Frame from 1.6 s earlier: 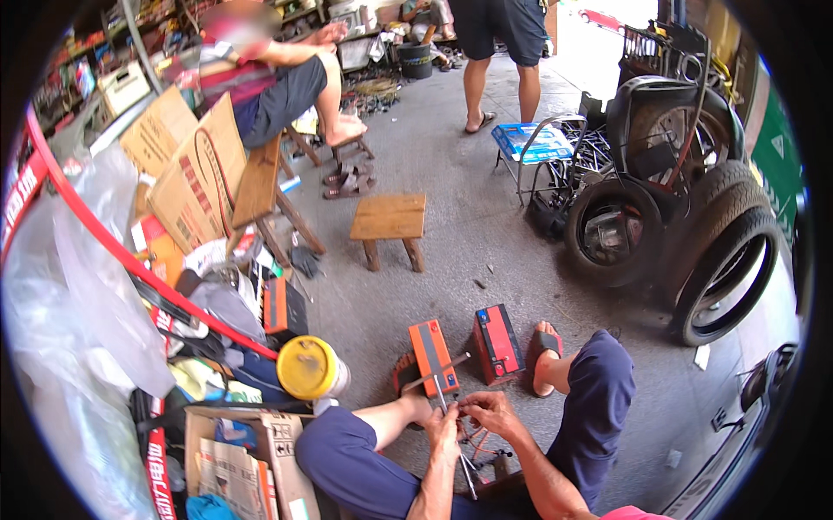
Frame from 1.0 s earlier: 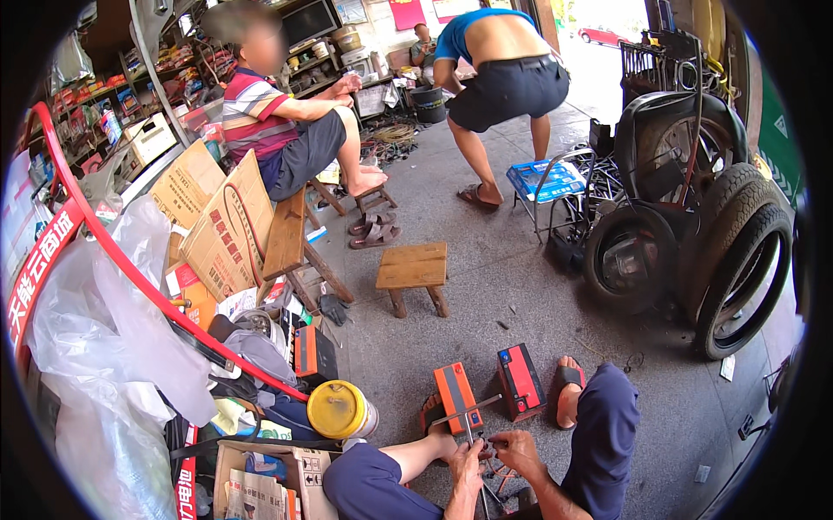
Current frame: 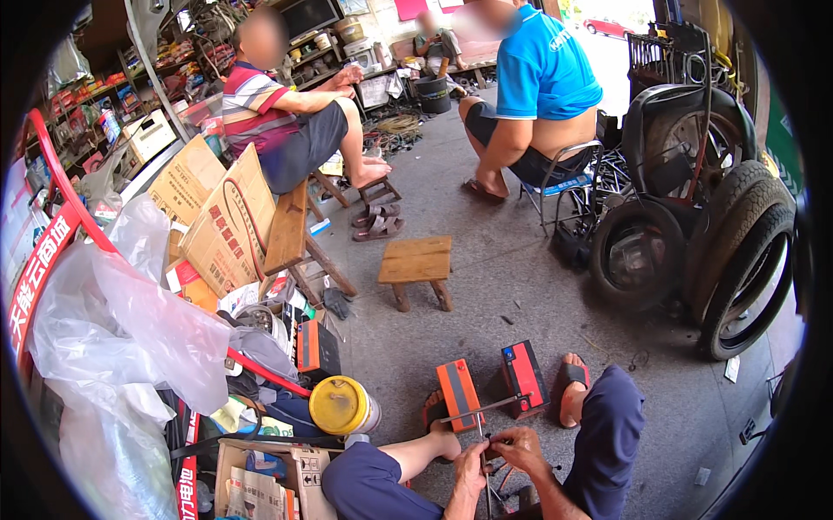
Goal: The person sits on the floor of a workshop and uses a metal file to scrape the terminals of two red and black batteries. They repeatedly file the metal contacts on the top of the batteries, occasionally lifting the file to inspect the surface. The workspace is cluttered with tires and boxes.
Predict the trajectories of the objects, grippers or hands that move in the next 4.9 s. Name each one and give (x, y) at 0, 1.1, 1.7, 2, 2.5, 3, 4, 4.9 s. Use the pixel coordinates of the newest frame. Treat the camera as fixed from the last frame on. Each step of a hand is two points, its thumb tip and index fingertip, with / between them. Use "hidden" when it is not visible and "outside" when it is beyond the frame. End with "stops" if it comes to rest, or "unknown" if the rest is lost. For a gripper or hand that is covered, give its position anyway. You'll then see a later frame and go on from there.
metal T-handle socket wrench: (482, 437) (464, 437) (459, 434) (453, 432) (457, 430) stops
left hand: (485, 443)/(485, 444) (474, 435)/(474, 434) (477, 420)/(467, 430) (468, 424)/(460, 434) (477, 418)/(467, 419) (472, 429)/(473, 421) (443, 417)/(442, 417) (479, 413)/(467, 420)
right hand: (495, 444)/(493, 440) (486, 420)/(486, 423) (481, 415)/(485, 414) (471, 416)/(477, 415) stops

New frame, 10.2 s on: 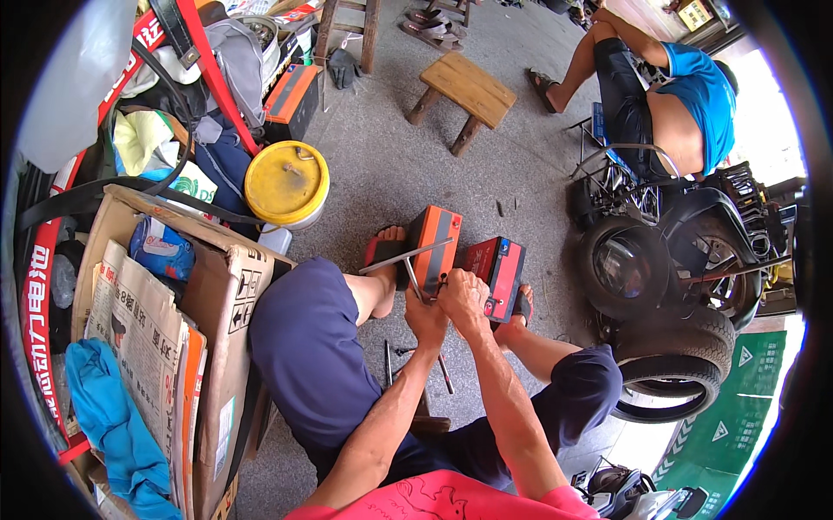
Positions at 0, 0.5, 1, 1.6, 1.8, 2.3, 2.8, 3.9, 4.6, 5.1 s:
metal T-handle socket wrench: (416, 286) (416, 287) (416, 286) (419, 288) (411, 293) (404, 287) (398, 288) (418, 310) (426, 316) (437, 322)
left hand: (446, 286)/(426, 283) (445, 285)/(426, 284) (444, 285)/(426, 283) (445, 291)/(425, 295) (442, 291)/(427, 297) (430, 292)/(423, 293) (427, 292)/(419, 291) (431, 292)/(428, 315) (445, 305)/(442, 308) (458, 324)/(452, 322)
right hand: (445, 284)/(450, 286) (445, 281)/(450, 286) (444, 282)/(448, 285) (437, 281)/(446, 282) (435, 282)/(442, 284) (431, 286)/(432, 283) (433, 283)/(434, 281) (462, 340)/(452, 342) (480, 323)/(477, 317) (469, 319)/(467, 311)

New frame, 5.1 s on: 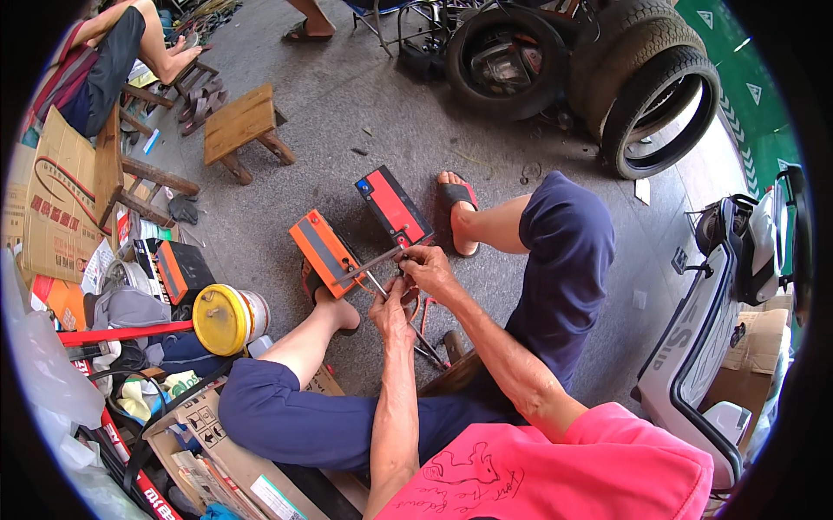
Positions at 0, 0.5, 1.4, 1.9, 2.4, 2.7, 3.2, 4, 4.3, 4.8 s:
right hand: (402, 264)/(396, 260) (416, 247)/(416, 240) (433, 247)/(432, 248) (421, 249)/(421, 251) (421, 254)/(416, 253) (422, 251)/(421, 249) (418, 248)/(425, 246) (417, 247)/(415, 246) (413, 251)/(415, 246) (410, 243)/(412, 237)

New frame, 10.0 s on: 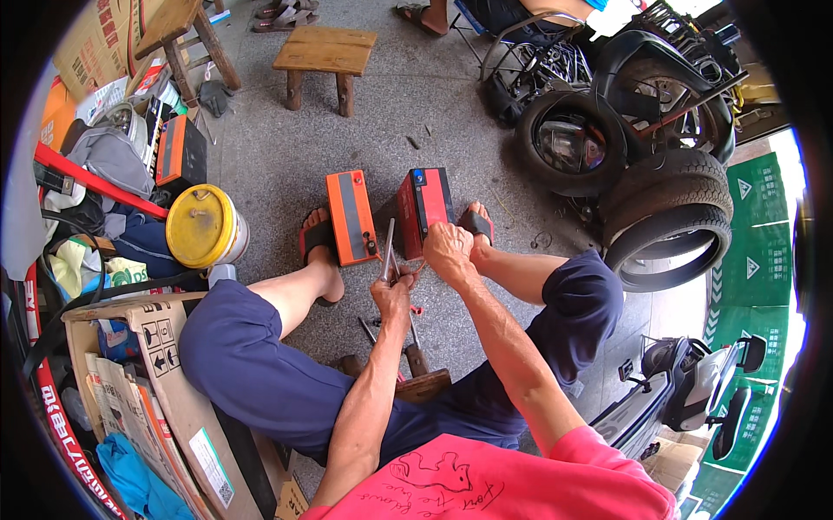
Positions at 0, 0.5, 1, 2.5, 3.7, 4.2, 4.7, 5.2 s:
metal T-handle socket wrench: (396, 269) (395, 269) (394, 269) (397, 267) (476, 285) (505, 232) stops
left hand: (409, 275)/(406, 270) (408, 274)/(406, 270) (408, 275)/(406, 270) (404, 278)/(404, 278) (471, 287)/(476, 274) (496, 282)/(485, 234) (494, 284)/(485, 234) (492, 281)/(476, 232)
right hand: (430, 240)/(435, 243) (430, 245)/(433, 244) (432, 244)/(436, 246) (429, 244)/(432, 246) (504, 272)/(509, 275) (541, 219)/(554, 229) (538, 215)/(551, 226) (524, 230)/(525, 220)

